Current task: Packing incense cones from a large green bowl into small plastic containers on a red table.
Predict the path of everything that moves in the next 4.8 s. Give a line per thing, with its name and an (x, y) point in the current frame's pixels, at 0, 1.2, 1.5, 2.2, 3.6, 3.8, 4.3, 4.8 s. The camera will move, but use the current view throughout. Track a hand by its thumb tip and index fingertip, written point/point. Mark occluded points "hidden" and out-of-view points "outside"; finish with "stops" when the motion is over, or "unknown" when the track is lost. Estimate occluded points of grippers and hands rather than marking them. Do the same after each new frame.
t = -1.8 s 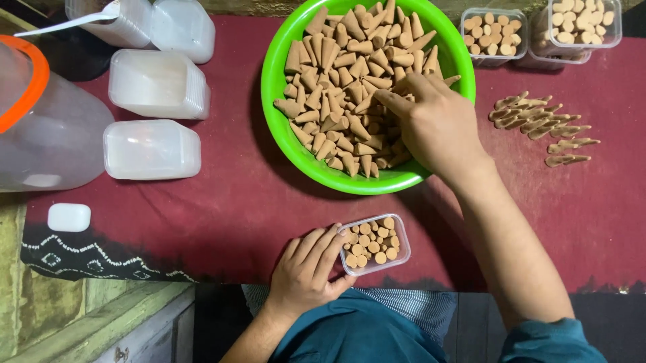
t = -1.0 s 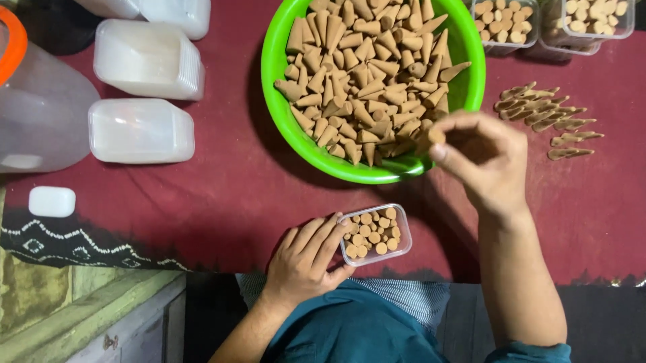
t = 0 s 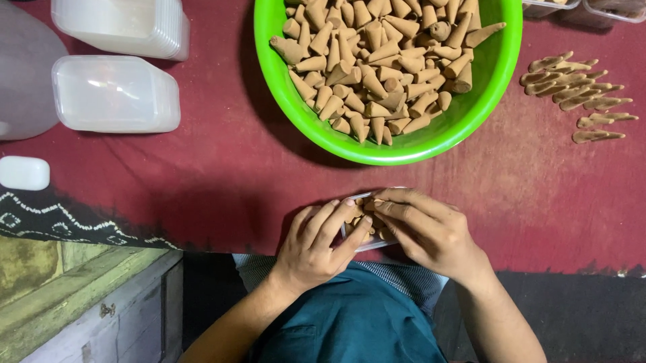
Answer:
left hand: (355, 236)/(372, 217) (359, 237)/(366, 221) (366, 239)/(370, 221) (364, 240)/(370, 220) (363, 240)/(369, 220) (361, 242)/(365, 220) (355, 216)/(352, 189) (416, 5)/outside
right hand: (379, 213)/(376, 213) (467, 103)/(479, 102) (398, 111)/(396, 89) (410, 100)/(414, 79) (397, 121)/(398, 103) (385, 124)/(403, 107) (386, 119)/(387, 107) (424, 126)/(390, 77)

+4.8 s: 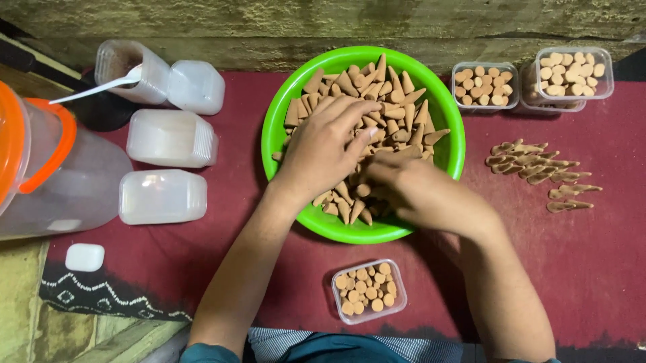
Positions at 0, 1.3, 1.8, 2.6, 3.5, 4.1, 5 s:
slender tan incense cone: hidden hidden (411, 154) (536, 187) (518, 200) stops
tan incense cone: hidden hidden hidden (377, 158) (390, 297) (373, 294) (378, 286)
left hand: (370, 130)/(377, 108) (354, 122)/(354, 108) (366, 168)/(356, 157) (376, 165)/(377, 154) (379, 306)/(382, 312) (377, 325)/(368, 294) (374, 307)/(376, 283)
right hand: (399, 207)/(366, 171) (393, 171)/(397, 176) (413, 160)/(412, 156) (538, 191)/(553, 178) (389, 296)/(393, 283) (383, 295)/(377, 303) (388, 290)/(383, 299)

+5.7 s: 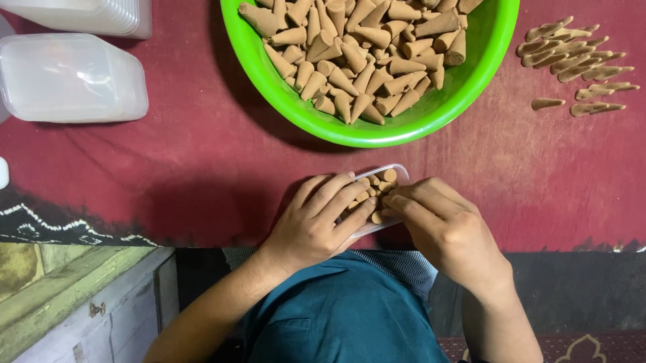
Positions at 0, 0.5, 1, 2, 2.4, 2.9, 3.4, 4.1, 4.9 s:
left hand: (375, 217)/(371, 202) (377, 218)/(370, 202) (375, 215)/(369, 204) (377, 225)/(380, 214) (377, 236)/(381, 229) (383, 236)/(384, 226) (383, 237)/(388, 224) (387, 249)/(386, 219) (363, 232)/(360, 204)
right hand: (399, 197)/(387, 206) (404, 195)/(399, 210) (401, 204)/(380, 205) (392, 229)/(397, 208) (398, 229)/(397, 205) (406, 218)/(400, 208) (410, 222)/(399, 215) (414, 225)/(398, 215) (402, 223)/(392, 197)

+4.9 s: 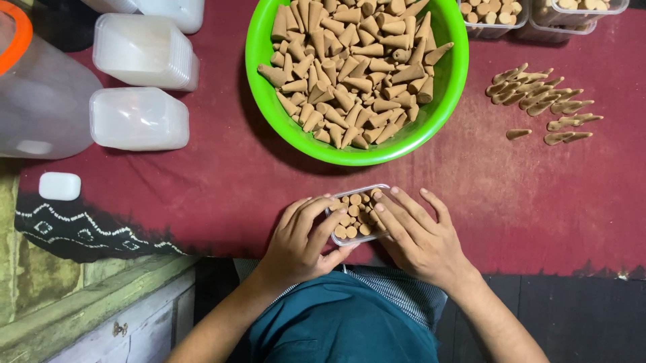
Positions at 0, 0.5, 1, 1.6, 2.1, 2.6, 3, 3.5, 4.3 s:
thick tan incense cone: hidden hidden hidden hidden (424, 19) (436, 33) (429, 38) (403, 35) hidden
left hand: (354, 239)/(347, 210) (344, 240)/(345, 227) (352, 241)/(345, 220) (337, 127)/(329, 114) (375, 94)/(363, 74) (364, 67)/(358, 56) (355, 58)/(368, 13) (354, 54)/(361, 24) (334, 30)/(353, 9)
right hand: (385, 228)/(372, 203) (363, 233)/(352, 217) (367, 244)/(367, 230) (417, 132)/(417, 110) (428, 33)/(436, 16) (448, 36)/(455, 33) (437, 41)/(444, 40) (404, 73)/(398, 49) (387, 89)/(376, 69)

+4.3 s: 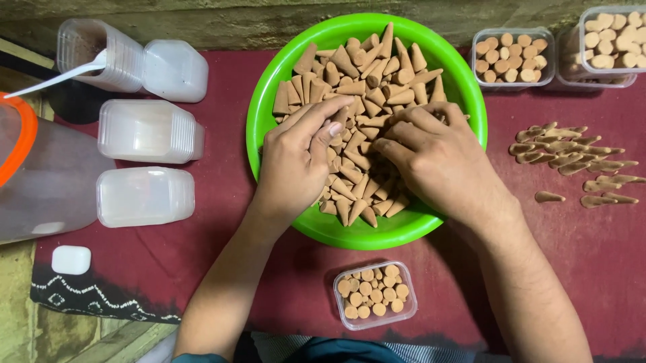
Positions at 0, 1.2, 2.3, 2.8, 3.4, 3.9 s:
tan incense cone: hidden hidden (362, 318) (361, 286) (358, 290) (422, 304)
left hand: (331, 121)/(351, 99) (354, 144)/(345, 135) (360, 148)/(357, 112) (359, 148)/(359, 114) (364, 149)/(355, 118) (370, 146)/(356, 126)
right hand: (394, 162)/(381, 143) (387, 153)/(365, 120) (378, 337)/(365, 308) (371, 300)/(368, 288) (372, 298)/(366, 290) (428, 315)/(441, 305)

